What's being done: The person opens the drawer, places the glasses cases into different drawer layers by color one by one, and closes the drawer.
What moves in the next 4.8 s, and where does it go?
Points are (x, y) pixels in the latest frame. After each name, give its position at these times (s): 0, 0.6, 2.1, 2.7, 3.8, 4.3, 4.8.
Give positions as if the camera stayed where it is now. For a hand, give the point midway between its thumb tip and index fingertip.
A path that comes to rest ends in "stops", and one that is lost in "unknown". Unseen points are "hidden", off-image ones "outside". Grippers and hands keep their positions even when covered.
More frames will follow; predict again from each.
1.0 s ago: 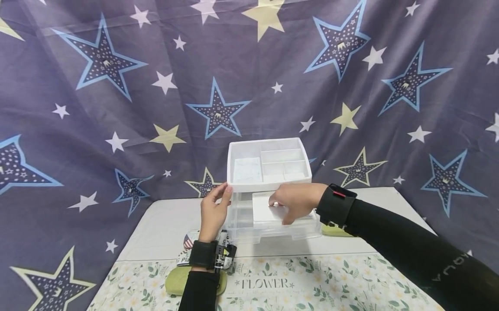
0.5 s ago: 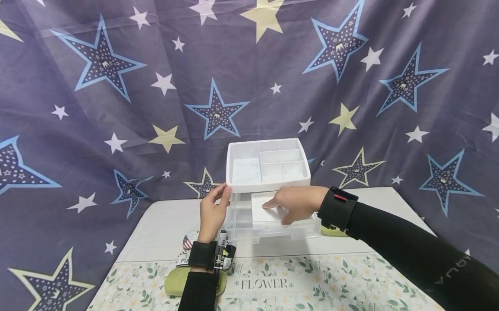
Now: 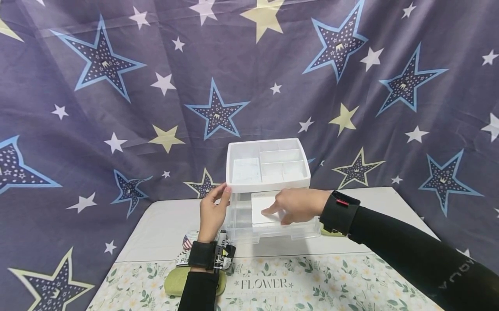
white rectangular glasses case: (281, 214) (281, 216) (283, 217) (283, 217) (282, 212) (282, 206) (282, 201)
right hand: (263, 219) (263, 219) (257, 229) (260, 231) (260, 225) (260, 218) (259, 212)

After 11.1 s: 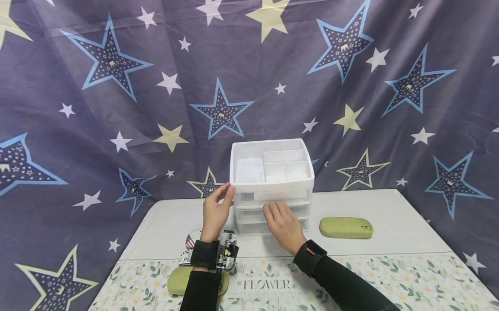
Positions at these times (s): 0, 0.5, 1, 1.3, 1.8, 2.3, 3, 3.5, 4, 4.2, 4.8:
clear plastic drawer: (273, 213) (272, 214) (272, 216) (272, 217) (274, 219) (274, 221) (274, 223) (275, 225) (275, 227) stops
right hand: (261, 207) (261, 210) (261, 211) (260, 213) (261, 215) (261, 218) (262, 222) (262, 225) (263, 229) (263, 231) (263, 233)

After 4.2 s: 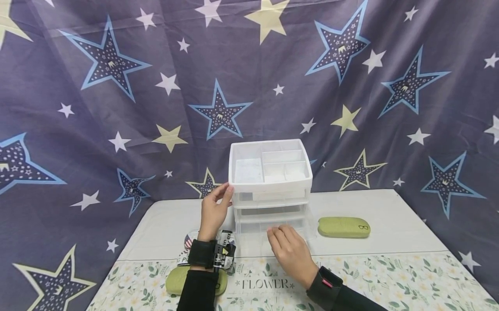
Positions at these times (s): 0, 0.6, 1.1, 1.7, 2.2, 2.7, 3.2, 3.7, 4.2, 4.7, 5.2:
right hand: (262, 231) (262, 233) (262, 237) (263, 240) (263, 242) (261, 245) (261, 245) (261, 243) (262, 240) (287, 217) (315, 208)

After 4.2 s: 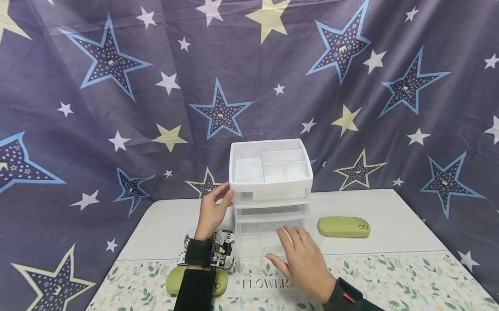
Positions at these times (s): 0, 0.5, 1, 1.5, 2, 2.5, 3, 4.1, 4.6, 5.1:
green glasses case: (344, 227) (344, 227) (344, 227) (344, 227) (344, 226) (344, 226) (346, 226) (338, 212) (313, 211) (290, 212)
right hand: (263, 240) (288, 217) (316, 207) (316, 216) (322, 224) (326, 227) (330, 228) (323, 217) (300, 214) (276, 216)

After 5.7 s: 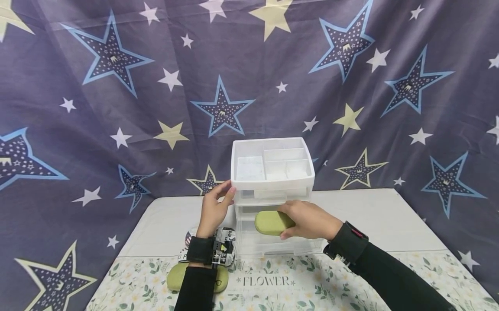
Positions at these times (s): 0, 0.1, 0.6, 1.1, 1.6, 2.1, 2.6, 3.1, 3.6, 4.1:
right hand: (268, 225) (268, 227) (269, 232) (271, 233) (285, 236) (287, 231) (286, 226) (286, 221) (284, 220) (286, 207)

